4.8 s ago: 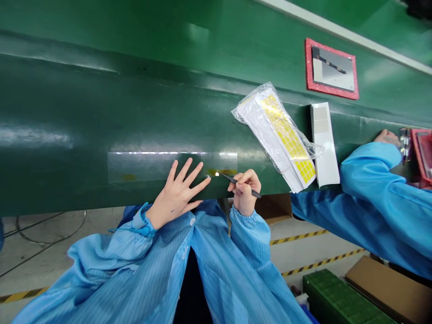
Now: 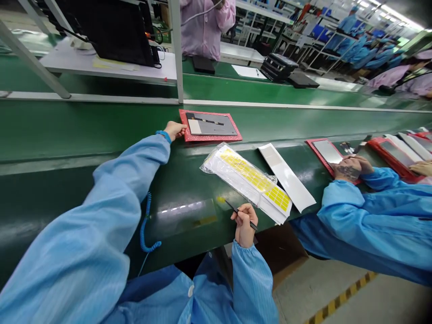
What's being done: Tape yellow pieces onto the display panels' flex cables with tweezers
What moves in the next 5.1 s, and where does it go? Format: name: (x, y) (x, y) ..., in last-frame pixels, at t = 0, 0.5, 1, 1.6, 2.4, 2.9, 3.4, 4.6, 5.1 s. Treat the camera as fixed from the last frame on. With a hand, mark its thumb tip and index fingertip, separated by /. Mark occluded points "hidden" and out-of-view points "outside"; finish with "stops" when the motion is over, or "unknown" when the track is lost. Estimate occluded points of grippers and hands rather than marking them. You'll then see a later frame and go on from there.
black tweezers: (240, 215) (239, 214) (201, 226) (187, 223) (186, 223) (187, 223) (187, 224) (218, 209) (218, 210)
display panel on pink bubble wrap: (210, 125) (155, 186) (163, 193) (165, 187) (164, 186) (165, 186) (166, 185) (169, 189) (126, 185)
small yellow tape piece: (220, 199) (219, 200) (176, 219) (162, 218) (163, 218) (163, 218) hidden (166, 219) hidden
left hand: (188, 123)/(187, 126) (168, 215)/(150, 229) (161, 246)/(168, 248) (153, 239)/(162, 238) (153, 239)/(161, 225) (157, 236)/(163, 219) (166, 232)/(168, 215) (143, 205)/(142, 212) unknown
right hand: (238, 211)/(239, 212) (237, 211)/(239, 211) (197, 225)/(197, 226) (182, 222)/(179, 225) (182, 223)/(179, 226) (183, 223)/(179, 226) (183, 223)/(179, 226) (215, 208)/(214, 208) (216, 209)/(214, 209)

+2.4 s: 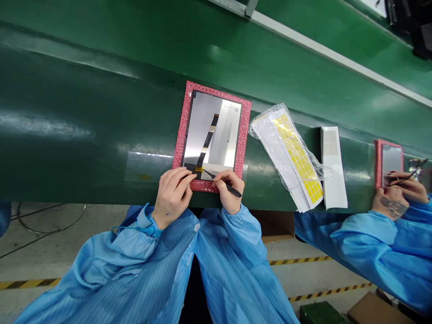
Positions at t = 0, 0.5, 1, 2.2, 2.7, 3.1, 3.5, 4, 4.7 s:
black tweezers: (222, 183) (222, 183) (222, 183) (255, 181) (256, 182) (256, 183) (257, 190) (234, 190) (232, 189)
display panel on pink bubble wrap: (213, 136) (214, 136) (215, 136) (215, 142) (173, 119) (117, 88) (40, 46) stops
small yellow tape piece: hidden hidden hidden hidden hidden hidden (224, 182) (224, 182) (212, 173)
left hand: (187, 184)/(198, 175) (190, 183)/(200, 170) (198, 182)/(204, 168) (182, 148)/(178, 154) unknown
right hand: (218, 181)/(214, 182) (218, 181)/(214, 182) (218, 181)/(214, 182) (253, 179)/(251, 178) (253, 180)/(252, 179) (254, 179)/(253, 178) (253, 185)/(255, 184) (228, 185)/(230, 189) (228, 185)/(230, 188)

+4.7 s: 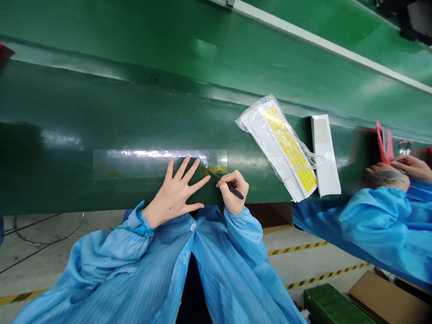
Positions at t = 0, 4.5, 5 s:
black tweezers: (225, 184) (254, 170) (254, 172)
small yellow tape piece: (205, 170) (234, 155) (233, 156)
right hand: (221, 181)/(224, 184) (253, 167)/(254, 172) (252, 168)/(254, 172)

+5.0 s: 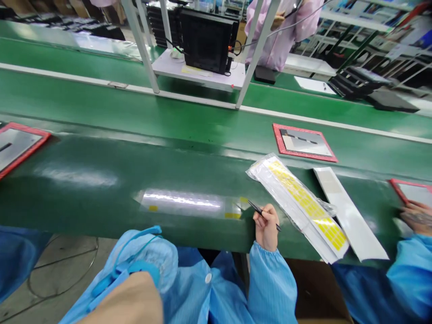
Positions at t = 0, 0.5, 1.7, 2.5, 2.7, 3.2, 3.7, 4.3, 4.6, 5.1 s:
black tweezers: (264, 215) (283, 227) (282, 226) (245, 223) (231, 218) (226, 218) (225, 218) (225, 218) (225, 218) (231, 219)
display panel on pink bubble wrap: (304, 142) (304, 142) (225, 138) (212, 186) (213, 184) (212, 181) stops
small yellow tape piece: (244, 201) (261, 209) (262, 209) (222, 210) (208, 208) stops
right hand: (261, 211)/(264, 216) (281, 223)/(282, 227) (282, 223)/(284, 228) (242, 220)/(246, 220) (228, 216)/(229, 216) (222, 216)/(222, 216) (222, 217)/(221, 217) (221, 217)/(221, 217) (221, 217)/(220, 218) (229, 216)/(229, 217)

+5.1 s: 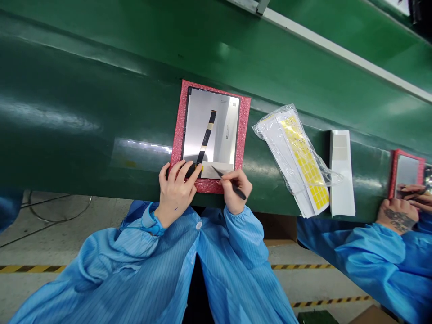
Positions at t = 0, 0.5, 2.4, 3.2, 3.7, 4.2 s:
black tweezers: (229, 182) (255, 180) (251, 194) (242, 195) (255, 198) (269, 180)
display panel on pink bubble wrap: (212, 134) (213, 135) (14, 79) hidden hidden hidden
small yellow tape piece: (223, 176) (223, 176) (223, 176) (223, 176) (231, 178) (255, 166)
left hand: (190, 181)/(203, 165) (189, 181)/(202, 171) (161, 145)/(167, 124) (219, 201)/(231, 185) (219, 202)/(230, 184) (212, 190)/(222, 177)
right hand: (227, 178)/(226, 180) (252, 177)/(254, 178) (245, 189)/(247, 189) (236, 190)/(237, 194) (251, 193)/(255, 196) (275, 182)/(275, 186)

